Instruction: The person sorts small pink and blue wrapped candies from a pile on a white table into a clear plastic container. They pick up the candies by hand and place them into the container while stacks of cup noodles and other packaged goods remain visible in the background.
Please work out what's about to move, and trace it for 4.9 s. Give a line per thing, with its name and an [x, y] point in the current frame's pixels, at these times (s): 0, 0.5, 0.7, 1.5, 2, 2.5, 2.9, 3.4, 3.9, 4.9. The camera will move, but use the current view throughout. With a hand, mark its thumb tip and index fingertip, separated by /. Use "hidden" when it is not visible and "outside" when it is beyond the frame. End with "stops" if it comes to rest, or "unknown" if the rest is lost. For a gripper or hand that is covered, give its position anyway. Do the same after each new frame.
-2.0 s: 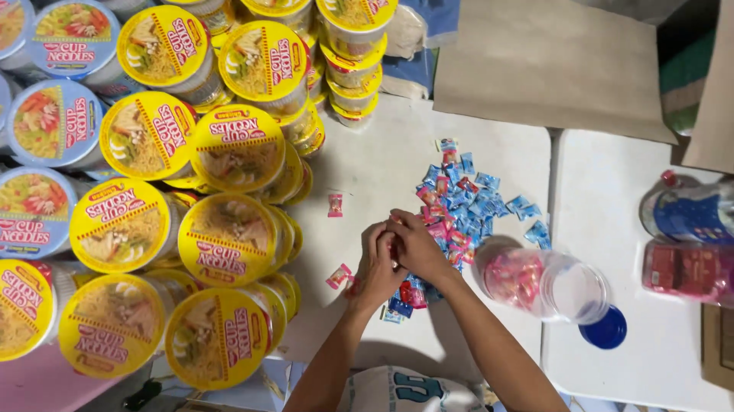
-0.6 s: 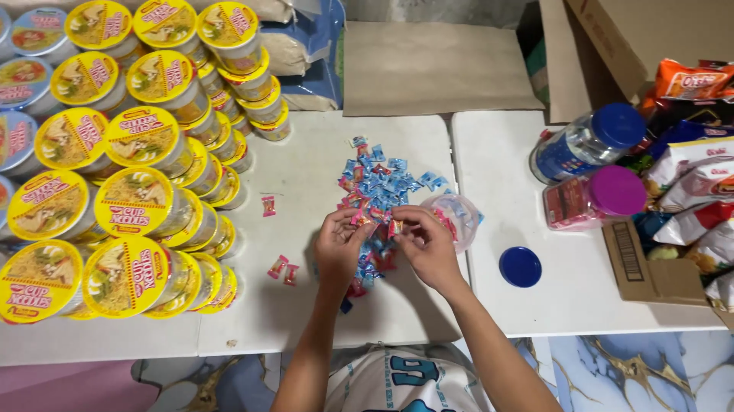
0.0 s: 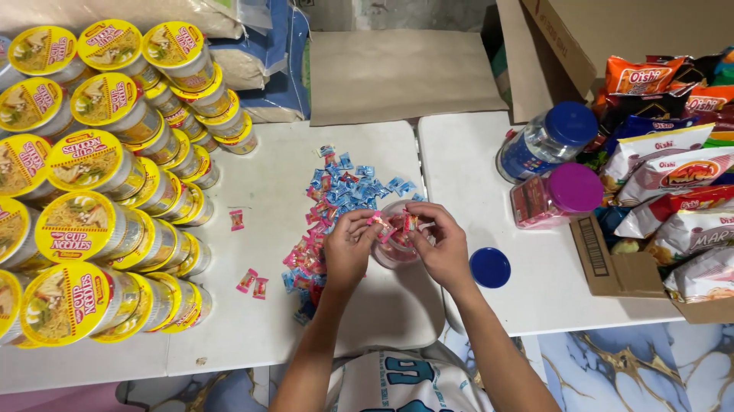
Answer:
pink wrapped candy: [380, 223] [397, 222] [399, 223] [400, 217] hidden hidden hidden hidden hidden hidden
pink wrapped candy: [409, 224] [427, 221] [428, 221] hidden hidden hidden hidden hidden hidden hidden
left hand: [379, 226]/[371, 213] [397, 224]/[388, 206] [397, 225]/[388, 208] [407, 225]/[398, 207] [410, 225]/[403, 209] [400, 229]/[394, 214] [340, 248]/[330, 233] [296, 246]/[291, 234] [311, 264]/[309, 241] [290, 239]/[296, 246]
right hand: [411, 234]/[411, 212] [429, 229]/[425, 207] [430, 229]/[426, 207] [447, 222]/[443, 199] [456, 223]/[452, 202] [448, 228]/[445, 211] [403, 228]/[399, 216] [329, 241]/[326, 237] [327, 260]/[320, 246] [320, 259]/[327, 248]

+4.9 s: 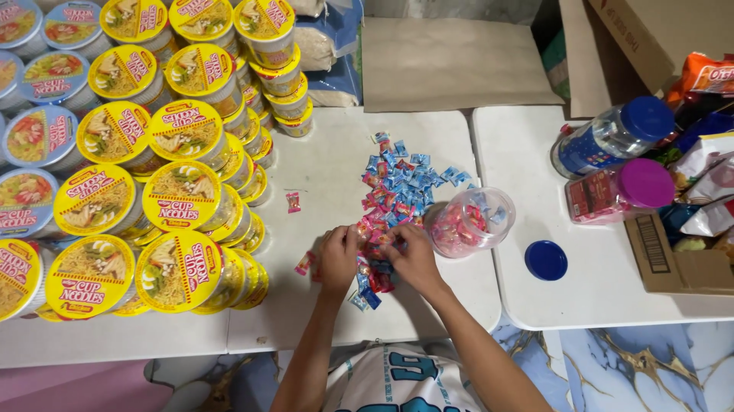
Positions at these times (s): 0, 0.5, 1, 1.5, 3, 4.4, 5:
pink wrapped candy: [362, 231] [387, 216] [422, 209] [445, 204] [468, 200] hidden hidden
pink wrapped candy: [382, 240] [408, 235] [431, 228] [469, 214] hidden hidden hidden
left hand: [354, 227]/[356, 234] [380, 215]/[382, 217] [410, 208]/[410, 219] [435, 203]/[435, 208] [465, 207]/[460, 199] [400, 210]/[397, 205] [353, 221]/[350, 217]
right hand: [384, 248]/[391, 237] [406, 243]/[413, 235] [434, 240]/[438, 228] [470, 226]/[474, 217] [511, 216]/[506, 208] [448, 226]/[445, 218] [394, 234]/[391, 232]

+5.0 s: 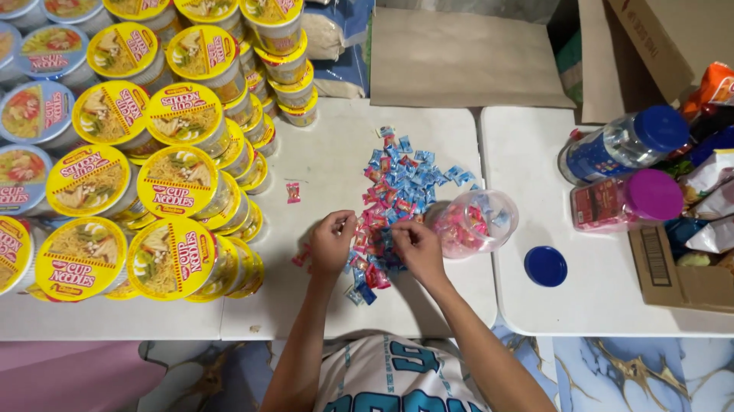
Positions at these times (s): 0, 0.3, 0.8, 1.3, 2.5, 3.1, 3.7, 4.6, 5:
pink wrapped candy: [338, 240] [339, 240] [341, 238] [343, 238] [382, 208] [441, 227] [473, 230] [476, 220] hidden
pink wrapped candy: hidden hidden hidden hidden [417, 227] [462, 231] [494, 225] hidden hidden
left hand: [353, 217]/[351, 213] [342, 235]/[343, 227] [348, 248]/[344, 234] [347, 247]/[344, 234] [384, 212]/[373, 203] [430, 216]/[427, 210] [460, 222]/[456, 214] [471, 224]/[463, 209] [471, 225]/[471, 213]
right hand: [395, 232]/[391, 230] [383, 237]/[379, 231] [366, 256]/[362, 241] [363, 247]/[363, 239] [428, 222]/[425, 210] [476, 224]/[468, 215] [509, 219]/[502, 210] [517, 217]/[514, 204] [515, 219]/[511, 207]

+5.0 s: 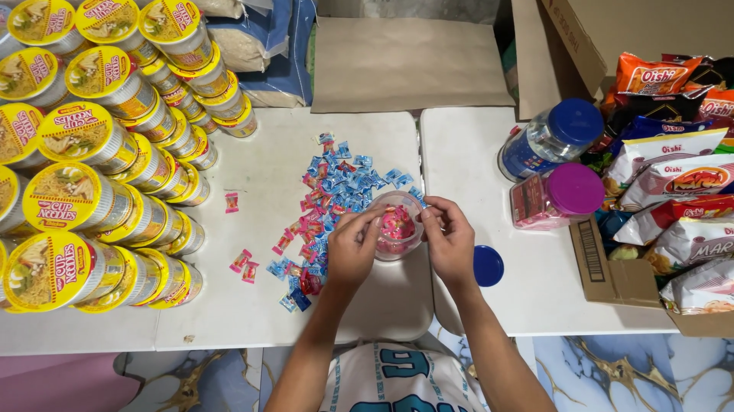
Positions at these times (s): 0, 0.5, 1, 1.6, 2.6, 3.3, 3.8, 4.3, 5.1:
pink wrapped candy: hidden hidden hidden hidden [305, 220] [299, 216] [318, 211] [351, 213] [372, 202]
pink wrapped candy: hidden hidden hidden hidden hidden [314, 218] [336, 213] [393, 210] hidden
left hand: [379, 221]/[381, 209] [343, 218]/[345, 211] [299, 219]/[292, 227] [282, 220]/[284, 233] [306, 227]/[301, 214] [291, 209]/[296, 209] [310, 208]/[312, 204] [344, 211]/[346, 208] [369, 210]/[368, 201]
right hand: [426, 213]/[424, 201] [401, 215]/[400, 205] [348, 217]/[345, 211] [331, 220]/[331, 218] [324, 224]/[327, 215] [315, 222]/[320, 223] [338, 215]/[340, 217] [394, 214]/[396, 212] [424, 210]/[419, 206]

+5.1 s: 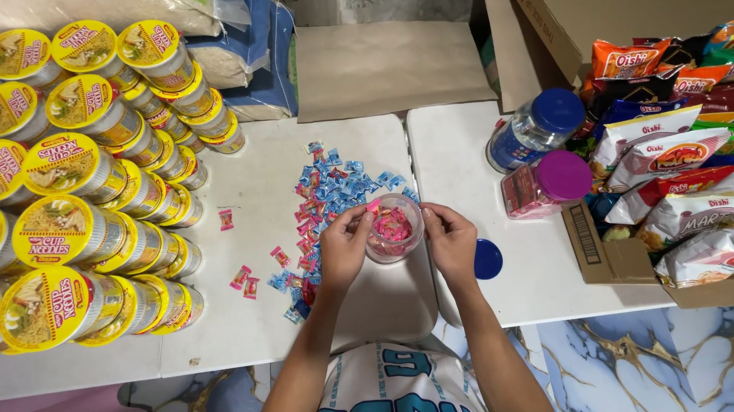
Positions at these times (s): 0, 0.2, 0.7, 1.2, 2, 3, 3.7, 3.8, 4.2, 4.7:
pink wrapped candy: [280, 255] [280, 255] [280, 255] hidden hidden [297, 250] [286, 235] [286, 229] [304, 221] [343, 216]
pink wrapped candy: hidden hidden hidden hidden hidden hidden [311, 228] [316, 227] [335, 222] [381, 213]
left hand: [370, 215]/[368, 207] [375, 214]/[374, 207] [373, 216]/[372, 213] [317, 224]/[317, 222] [282, 241]/[277, 237] [292, 256]/[297, 244] [284, 236]/[287, 234] [283, 230]/[287, 230] [301, 222]/[306, 219] [340, 219]/[344, 214]
right hand: [425, 211]/[420, 207] [427, 212]/[422, 207] [427, 214]/[421, 211] [377, 223]/[373, 217] [315, 237]/[319, 233] [310, 242]/[319, 241] [314, 232]/[321, 234] [318, 229]/[323, 236] [344, 217]/[340, 222] [392, 209]/[387, 213]

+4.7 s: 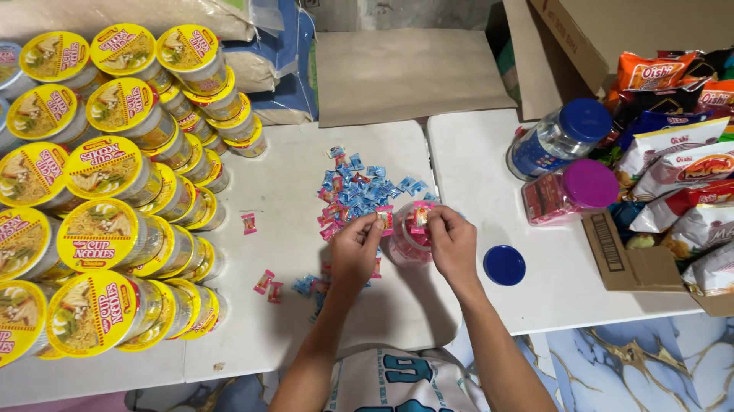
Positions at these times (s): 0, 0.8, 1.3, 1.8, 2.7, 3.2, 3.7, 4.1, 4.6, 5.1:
pink wrapped candy: [384, 220] [422, 214] [423, 212] hidden hidden hidden hidden hidden hidden hidden
pink wrapped candy: [420, 216] [450, 213] hidden hidden hidden hidden hidden hidden hidden hidden
pink wrapped candy: [264, 282] [264, 282] [264, 282] [264, 282] [264, 282] [275, 265] [284, 269] [288, 270] [295, 244] [339, 234]
pink wrapped candy: [275, 292] [275, 292] [275, 292] [275, 292] [275, 292] [275, 292] [284, 277] [289, 276] [310, 255] [357, 236]
left hand: [380, 222]/[382, 218] [416, 218]/[413, 210] [420, 220]/[416, 208] [400, 227]/[397, 213] [292, 247]/[289, 238] [276, 270]/[276, 256] [288, 279]/[285, 261] [290, 273]/[286, 270] [298, 250]/[293, 245] [341, 238]/[334, 231]
right hand: [432, 212]/[426, 217] [461, 213]/[453, 215] [464, 215]/[455, 216] [449, 218]/[444, 217] [328, 245]/[330, 244] [297, 278]/[300, 262] [292, 288]/[300, 269] [297, 286]/[302, 279] [320, 260]/[316, 247] [371, 241]/[373, 215]

